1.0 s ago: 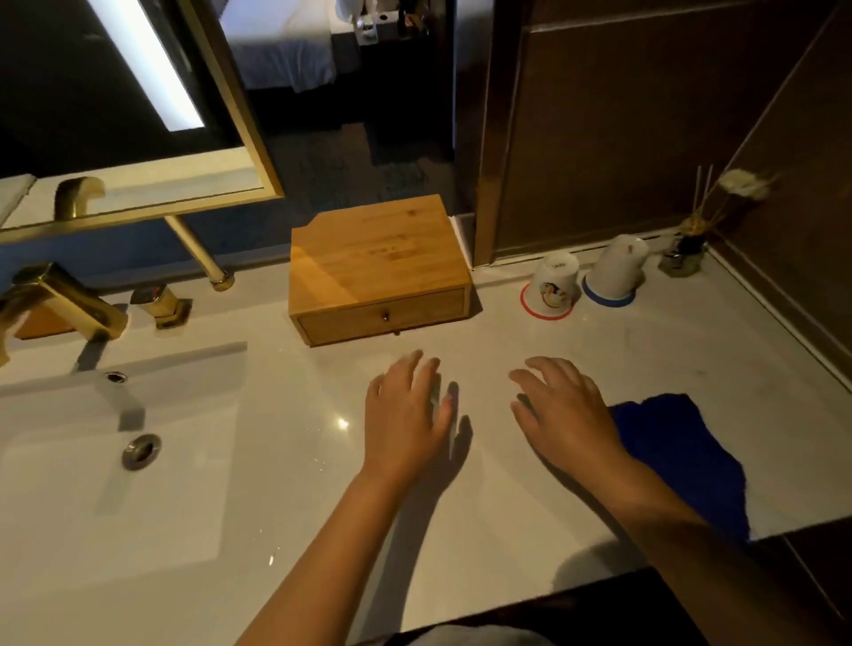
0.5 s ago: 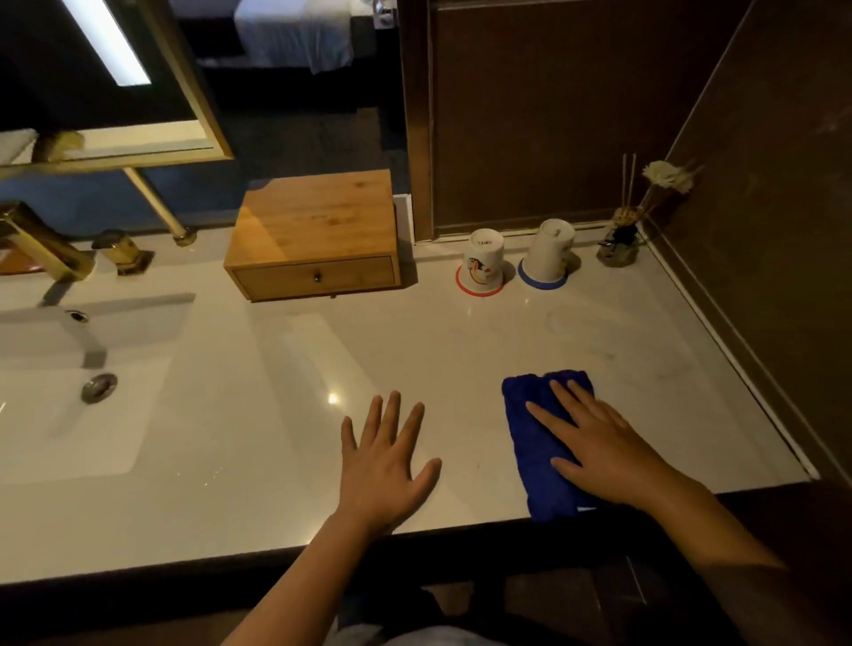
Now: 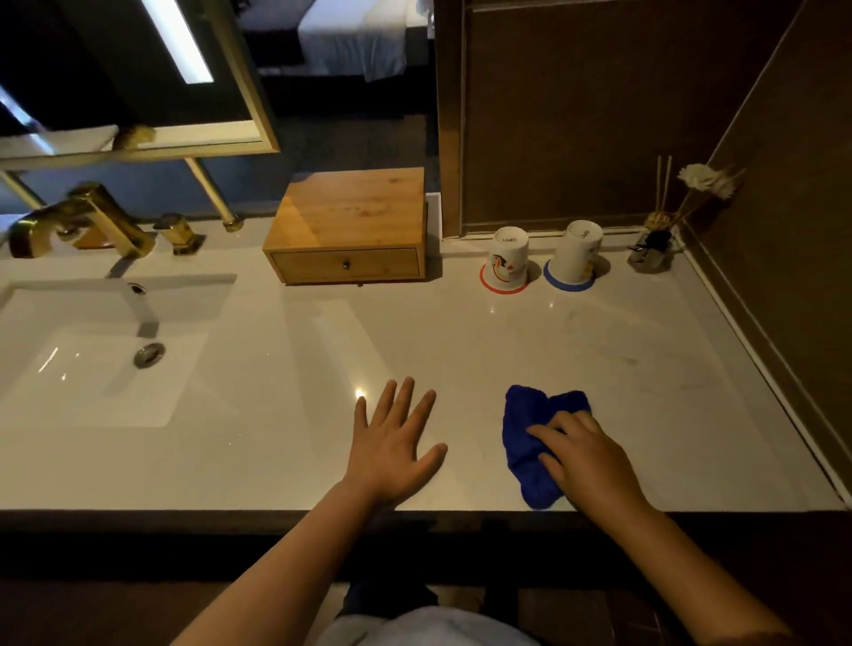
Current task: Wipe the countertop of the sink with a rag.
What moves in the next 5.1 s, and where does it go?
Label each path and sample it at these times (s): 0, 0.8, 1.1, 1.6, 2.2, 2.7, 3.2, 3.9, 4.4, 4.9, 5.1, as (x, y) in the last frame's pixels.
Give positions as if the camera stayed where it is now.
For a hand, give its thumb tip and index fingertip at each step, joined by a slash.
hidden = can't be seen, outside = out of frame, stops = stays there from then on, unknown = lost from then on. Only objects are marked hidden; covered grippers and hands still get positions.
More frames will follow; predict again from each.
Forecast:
blue cleaning rag: (543, 441) (316, 439) (220, 454) (224, 476) (225, 441) (146, 421) (133, 387) (234, 444) (165, 394) (211, 368) (277, 380)
left hand: (443, 436)/(430, 383) (149, 429)/(154, 396) (94, 437)/(113, 407) (102, 436)/(118, 409) (96, 439)/(120, 410) (98, 439)/(122, 409) (95, 439)/(120, 410) (96, 439)/(120, 409) (111, 419)/(108, 390) stops
right hand: (541, 450)/(527, 423) (344, 432)/(339, 410) (265, 448)/(267, 424) (238, 470)/(278, 430) (221, 437)/(277, 390) (162, 417)/(190, 377) (164, 367)/(181, 350) (246, 428)/(287, 399) (160, 388)/(176, 371) (244, 354)/(265, 337) (276, 376)/(301, 341)

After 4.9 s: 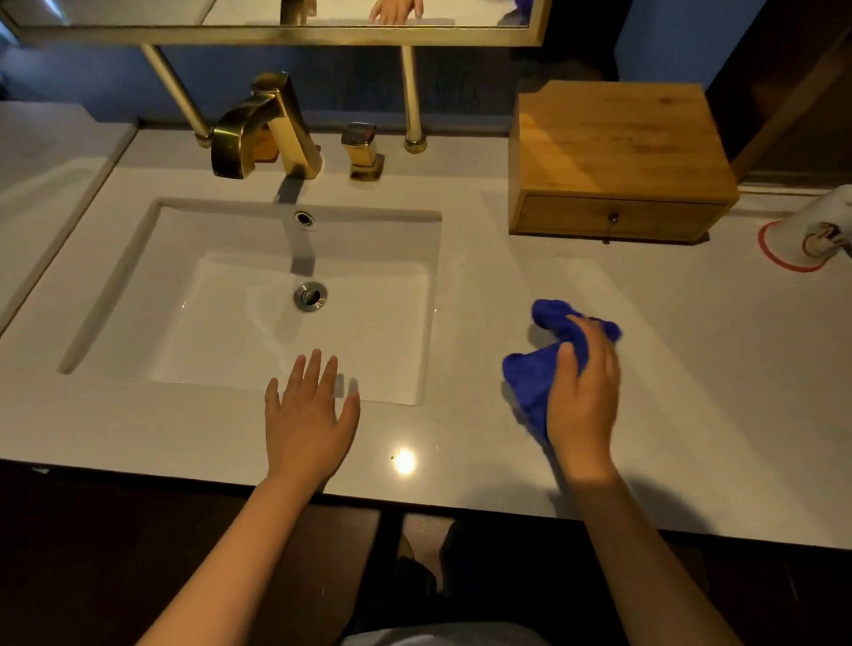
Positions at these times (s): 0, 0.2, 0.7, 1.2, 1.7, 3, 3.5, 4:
blue cleaning rag: (558, 364) (581, 371) (521, 298) (456, 305) (447, 293) (651, 390) outside outside
left hand: (352, 389)/(330, 355) (351, 388)/(330, 356) (351, 390)/(333, 358) (351, 390)/(334, 358) (351, 389)/(334, 357) (485, 394)/(474, 345) (553, 391)/(529, 341) (561, 390)/(530, 338)
right hand: (565, 341)/(564, 315) (537, 354)/(564, 314) (482, 291)/(495, 251) (445, 309)/(438, 267) (428, 294)/(431, 260) (642, 393)/(642, 382) outside outside

